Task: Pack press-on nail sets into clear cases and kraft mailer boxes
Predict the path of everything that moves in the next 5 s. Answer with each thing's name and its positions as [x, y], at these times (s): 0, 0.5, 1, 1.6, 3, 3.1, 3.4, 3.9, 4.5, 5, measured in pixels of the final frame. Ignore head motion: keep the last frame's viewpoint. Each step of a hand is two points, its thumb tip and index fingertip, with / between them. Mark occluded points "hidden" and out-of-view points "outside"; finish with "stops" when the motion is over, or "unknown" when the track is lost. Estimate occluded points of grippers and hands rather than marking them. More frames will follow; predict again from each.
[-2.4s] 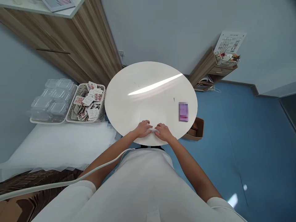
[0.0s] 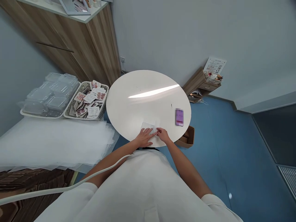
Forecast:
nail case in white foam wrap: [151, 129] [145, 133] [148, 134] [148, 135] [150, 133] [149, 131] [149, 131] [149, 130] [128, 119] [116, 112]
left hand: [152, 144]/[156, 134] [141, 136]/[133, 131] [145, 136]/[145, 137] [147, 140]/[148, 139] [145, 135]/[146, 134] [145, 133]/[144, 129] [144, 132]/[142, 130] [144, 133]/[141, 130] [125, 126]/[122, 118] [113, 119]/[111, 113]
right hand: [158, 132]/[156, 129] [149, 140]/[150, 131] [148, 141]/[148, 132] [150, 133]/[151, 130] [153, 131]/[151, 133] [153, 128]/[152, 127] [155, 130]/[157, 124] [154, 136]/[155, 130] [130, 126]/[133, 119] [118, 120]/[122, 111]

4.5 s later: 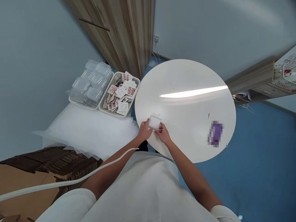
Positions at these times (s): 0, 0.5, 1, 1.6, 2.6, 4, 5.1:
nail case in white foam wrap: [155, 123] [144, 112] stops
kraft mailer box: hidden hidden hidden outside outside outside [148, 157]
left hand: [151, 129]/[149, 120] [140, 120]/[139, 111] [141, 120]/[138, 111] [140, 140]/[136, 133] outside/[40, 212] outside [121, 173]/[116, 163]
right hand: [156, 132]/[160, 123] [145, 122]/[150, 112] [145, 122]/[151, 111] [158, 141]/[158, 131] [61, 197]/[52, 188] [29, 192]/[38, 178] [177, 159]/[177, 143]

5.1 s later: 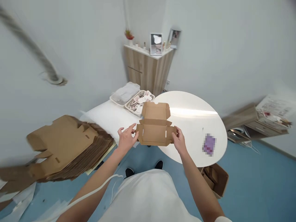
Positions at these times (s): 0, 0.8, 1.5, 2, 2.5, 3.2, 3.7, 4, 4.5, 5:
kraft mailer box: [155, 126] [183, 132] [180, 132] [179, 133] [181, 135] [179, 135] [177, 134] stops
left hand: [137, 132]/[136, 125] [169, 129]/[167, 126] [167, 142]/[168, 139] [166, 139]/[168, 139] [167, 140]/[177, 131] [167, 141]/[176, 131] [162, 134]/[163, 130] [164, 133]/[166, 132] [167, 134]/[166, 132] [166, 135]/[165, 135]
right hand: [174, 133]/[175, 126] [190, 148]/[192, 142] [193, 142]/[197, 140] [192, 134]/[190, 135] [192, 139]/[189, 141] [177, 150]/[183, 136] [177, 150]/[183, 136] unknown

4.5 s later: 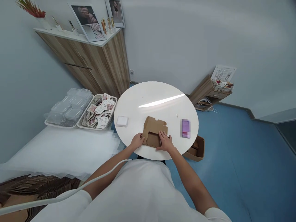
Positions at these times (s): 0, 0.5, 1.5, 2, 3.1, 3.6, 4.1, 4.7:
kraft mailer box: [154, 134] [154, 134] [153, 135] [155, 134] [160, 135] [163, 131] [162, 128] [163, 127]
left hand: [144, 137]/[143, 135] [143, 139]/[142, 138] [144, 149]/[146, 130] [148, 149]/[147, 131] [151, 145]/[147, 140] [156, 142]/[151, 137] unknown
right hand: [156, 150]/[159, 132] [157, 152]/[159, 132] [158, 151]/[161, 132] [171, 141]/[168, 140] [167, 145]/[170, 140] [171, 145]/[171, 139] [170, 142]/[171, 136] [147, 135]/[147, 131]

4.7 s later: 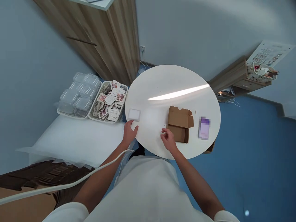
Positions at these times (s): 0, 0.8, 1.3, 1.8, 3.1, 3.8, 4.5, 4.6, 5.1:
nail case in white foam wrap: [134, 115] [138, 118] [155, 122] [176, 131] [177, 132] [178, 133] hidden hidden hidden
kraft mailer box: [179, 126] [179, 126] [179, 126] [179, 126] [179, 126] [179, 126] [180, 134] [179, 136] [176, 133]
left hand: [138, 126]/[135, 120] [134, 123]/[134, 117] [150, 125]/[148, 121] [171, 136]/[167, 130] [175, 138]/[175, 133] [169, 115]/[170, 118] [168, 129]/[170, 129] [171, 134]/[171, 131] [168, 135]/[163, 127]
right hand: [162, 135]/[163, 130] [141, 126]/[142, 119] [163, 130]/[163, 125] [184, 138]/[185, 136] [179, 142]/[178, 135] [202, 120]/[192, 120] [201, 133]/[190, 131] [195, 136]/[187, 133] [186, 138]/[188, 134]

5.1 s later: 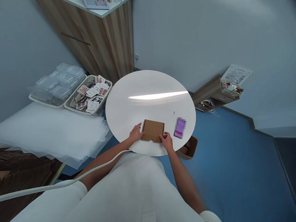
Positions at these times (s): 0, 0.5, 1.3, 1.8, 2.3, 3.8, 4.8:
kraft mailer box: [153, 131] [152, 130] [154, 127] [154, 126] [154, 126] [147, 137] [205, 157]
left hand: [144, 132]/[141, 124] [142, 141]/[142, 130] [144, 122]/[144, 127] [144, 122]/[145, 119] [144, 122]/[144, 119] [141, 136]/[140, 129] unknown
right hand: [161, 136]/[164, 132] [156, 146]/[162, 135] [166, 125]/[167, 134] [166, 125]/[165, 132] [165, 128]/[164, 126] [153, 142]/[157, 138] [214, 163]/[212, 161]

